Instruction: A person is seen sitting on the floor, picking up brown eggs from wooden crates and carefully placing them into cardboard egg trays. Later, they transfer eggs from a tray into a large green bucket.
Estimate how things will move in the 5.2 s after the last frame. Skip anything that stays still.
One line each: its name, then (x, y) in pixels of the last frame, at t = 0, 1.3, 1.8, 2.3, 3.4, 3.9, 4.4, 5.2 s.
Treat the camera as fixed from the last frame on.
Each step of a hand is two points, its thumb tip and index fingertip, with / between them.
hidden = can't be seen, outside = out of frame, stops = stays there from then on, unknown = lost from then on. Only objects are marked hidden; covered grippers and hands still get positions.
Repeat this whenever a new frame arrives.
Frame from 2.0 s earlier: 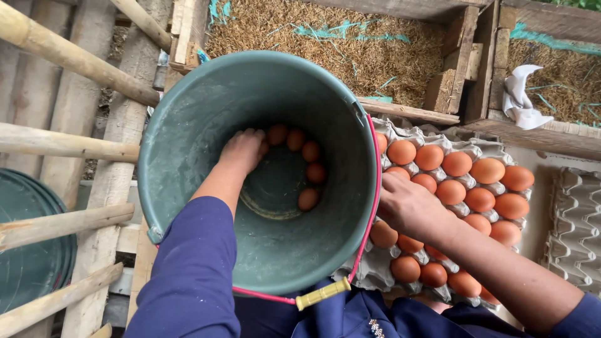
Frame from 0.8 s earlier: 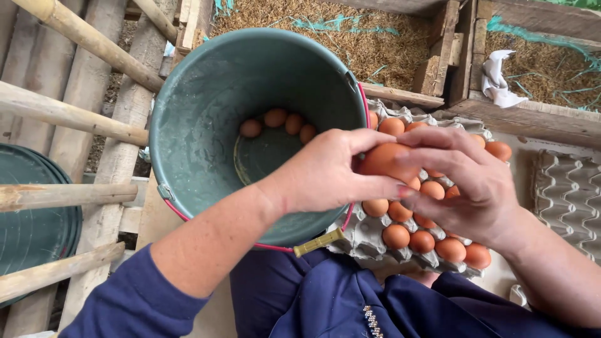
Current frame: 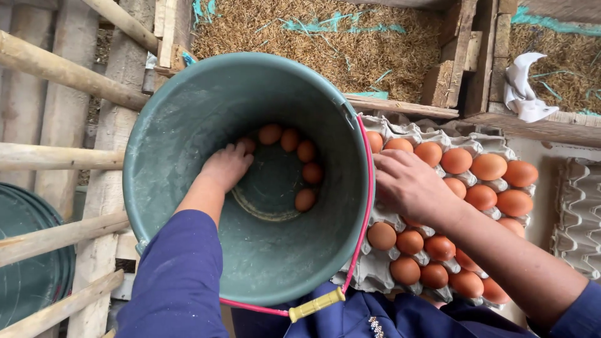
brown egg: hidden (350, 306) (244, 189) hidden (226, 182) stops
brown egg: (373, 142) (373, 142) (373, 142) (372, 145) (299, 208) (283, 207) (290, 204) (285, 208)
brown egg: (399, 147) (399, 147) (399, 147) (399, 147) (399, 147) (399, 147) (388, 145) (319, 203)
left hand: (241, 161)/(243, 158) outside/(365, 271) (244, 188)/(246, 179) (244, 181)/(245, 181) (301, 237)/(300, 203) (279, 197)/(285, 202) (290, 209)/(295, 194) (312, 242)/(315, 199)
right hand: (366, 188)/(369, 174) (363, 314)/(360, 303) (383, 188)/(376, 166) (366, 163)/(357, 136) (370, 257)/(371, 221) (414, 177)/(408, 152) (399, 158)/(379, 145) (377, 248)/(370, 193)

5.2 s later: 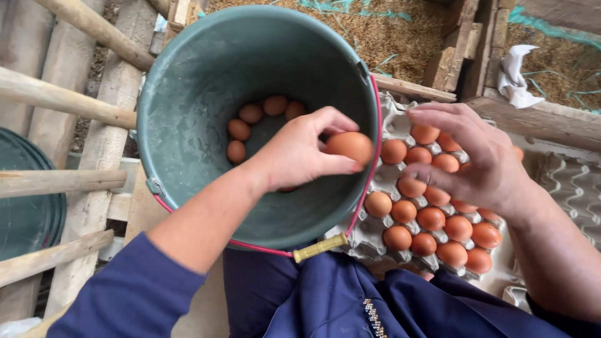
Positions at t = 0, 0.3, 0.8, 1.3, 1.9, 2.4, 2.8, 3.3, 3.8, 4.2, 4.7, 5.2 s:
brown egg: (349, 150) (281, 180) (275, 182) (272, 181) stops
brown egg: (393, 151) (393, 151) (394, 152) (426, 159) (276, 145) (259, 173) (255, 172) (250, 170) stops
brown egg: (419, 158) (419, 158) (419, 158) (419, 158) (419, 158) (419, 158) (419, 158) (421, 157) (415, 147) (306, 128) (300, 140) hidden
brown egg: (424, 131) (424, 131) (424, 131) (424, 131) (424, 131) (424, 131) (424, 131) (424, 131) (424, 131) (424, 131) (424, 131) (442, 128)
left hand: (351, 170)/(354, 135) (282, 188)/(278, 173) (284, 178)/(284, 160) (399, 150)/(389, 105) (277, 155)/(272, 137) (261, 169)/(265, 167) (281, 140)/(281, 142) (427, 150)/(435, 131) (422, 179)/(439, 133) (302, 140)/(303, 116) (298, 140)/(302, 136) (349, 79)/(326, 93)
right hand: (411, 174)/(415, 116) (401, 162)/(389, 141) (398, 162)/(387, 144) (437, 191)/(430, 140) (440, 197)/(455, 139) (424, 170)/(419, 134) (440, 140)/(433, 118) (431, 172)/(423, 148) (438, 184)/(441, 140) (454, 145)/(459, 105) (442, 123)/(441, 103) (441, 141)/(442, 113)

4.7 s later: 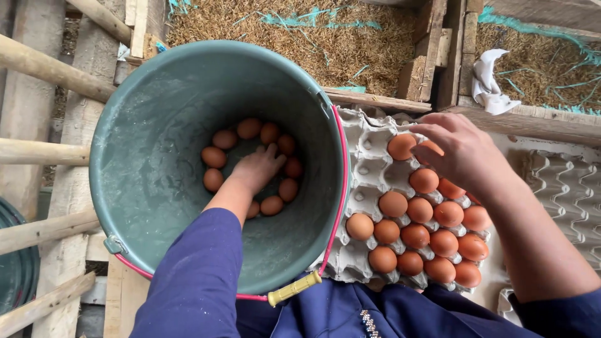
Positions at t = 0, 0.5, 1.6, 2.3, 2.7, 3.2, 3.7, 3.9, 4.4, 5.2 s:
brown egg: (402, 146) (417, 158) (256, 154) (253, 150) stops
brown egg: (431, 150) (431, 150) (431, 150) (429, 161) (397, 216) (262, 148) (237, 156) (237, 155) (235, 157) (229, 160)
brown egg: (424, 180) (424, 180) (424, 180) (424, 180) (424, 180) (424, 180) (424, 180) (418, 179) (408, 195) (266, 184)
left hand: (273, 165)/(277, 160) (306, 125)/(286, 136) (254, 158)/(254, 148) (283, 137)/(283, 130) (406, 275)/(409, 199) (264, 166)/(261, 142) (238, 163)/(243, 155) (240, 157)/(243, 151) (311, 163)/(298, 136) (274, 187)/(268, 176)
right hand: (417, 151)/(414, 130) (416, 175)/(414, 148) (453, 184)/(465, 148) (428, 174)/(421, 152) (411, 258)/(408, 212) (405, 214)/(400, 181) (424, 195)/(417, 171) (425, 194)/(419, 171) (424, 223)/(419, 181) (407, 232)/(388, 209)

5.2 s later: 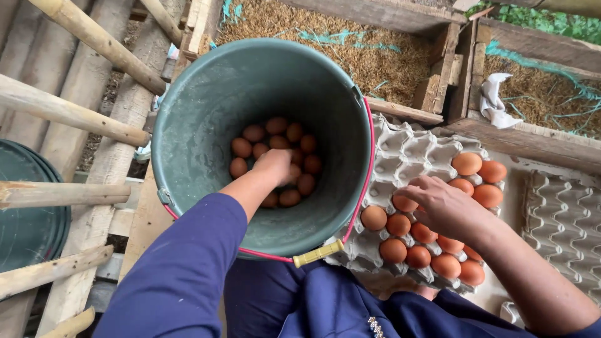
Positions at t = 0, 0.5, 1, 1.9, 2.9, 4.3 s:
brown egg: (405, 201) (399, 195) (407, 194) (270, 154) (257, 175) (257, 175)
light brown egg: (374, 218) (374, 218) (374, 218) (374, 218) (371, 215) (272, 166)
left hand: (297, 177)/(292, 168) (287, 177)/(279, 163) (293, 144)/(290, 147) (269, 164)/(264, 147) (283, 146)/(274, 141) (270, 165)/(271, 159)
right hand: (421, 214)/(404, 194) (412, 214)/(402, 198) (413, 210)/(405, 198) (395, 213)/(383, 192) (377, 233)/(374, 204) (417, 203)/(409, 166)

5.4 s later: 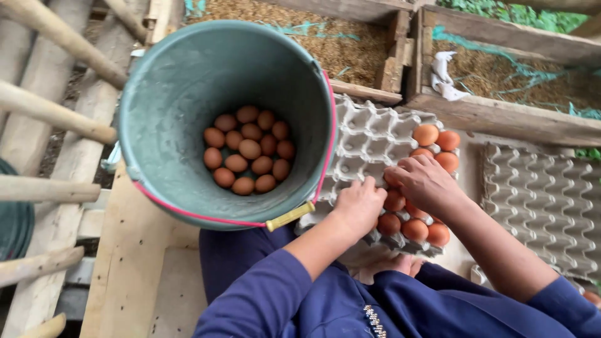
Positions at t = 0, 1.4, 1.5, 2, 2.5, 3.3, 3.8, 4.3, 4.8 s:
brown egg: (372, 196) (274, 104) (269, 104) (230, 112) (234, 114) stops
brown egg: (394, 176) (394, 176) (394, 176) (394, 176) (396, 178) (396, 156) (314, 102) (256, 123) (255, 123)
left hand: (371, 204)/(375, 198) (267, 105)/(266, 94) (264, 104)/(260, 95) (235, 114)/(230, 104) (239, 116)/(231, 107) (353, 121)/(342, 98) (316, 117)/(315, 88) (257, 131)/(255, 117) (251, 119)/(252, 116)
right hand: (404, 188)/(388, 170) (404, 187)/(385, 173) (402, 186)/(385, 173) (406, 190)/(389, 174) (405, 190)/(389, 176) (415, 167)/(399, 138) (394, 128)/(378, 101) (414, 144)/(397, 136) (453, 129)/(439, 123)

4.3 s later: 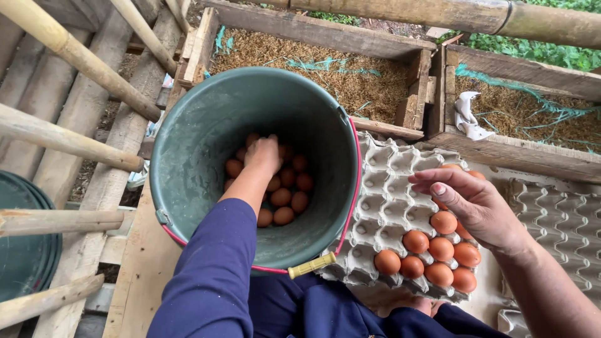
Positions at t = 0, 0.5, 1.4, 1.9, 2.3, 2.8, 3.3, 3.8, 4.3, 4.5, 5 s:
light brown egg: (451, 170) (451, 170) (461, 174) (460, 175) (414, 114) (245, 159) stops
brown egg: (476, 177) (479, 179) (484, 182) (484, 181) (494, 166) (452, 171) (429, 178) (362, 168) (304, 151) (296, 160) (294, 163)
left hand: (275, 160)/(273, 145) (269, 147)/(270, 144) (473, 176)/(472, 177) (470, 168)/(469, 168) (412, 127)/(418, 94) (243, 157)/(240, 156) (243, 158)/(239, 156) (311, 115)/(307, 135) (316, 165)/(304, 143) (293, 173)/(291, 154) (284, 161)/(285, 163)
right hand: (438, 191)/(421, 179) (481, 175)/(465, 166) (477, 193)/(475, 173) (478, 193)/(478, 173) (495, 180)/(493, 160) (464, 199)/(456, 160) (443, 204)/(432, 170) (373, 191)/(362, 151) (332, 187)/(332, 141) (330, 186)/(328, 147) (355, 179)/(352, 149)

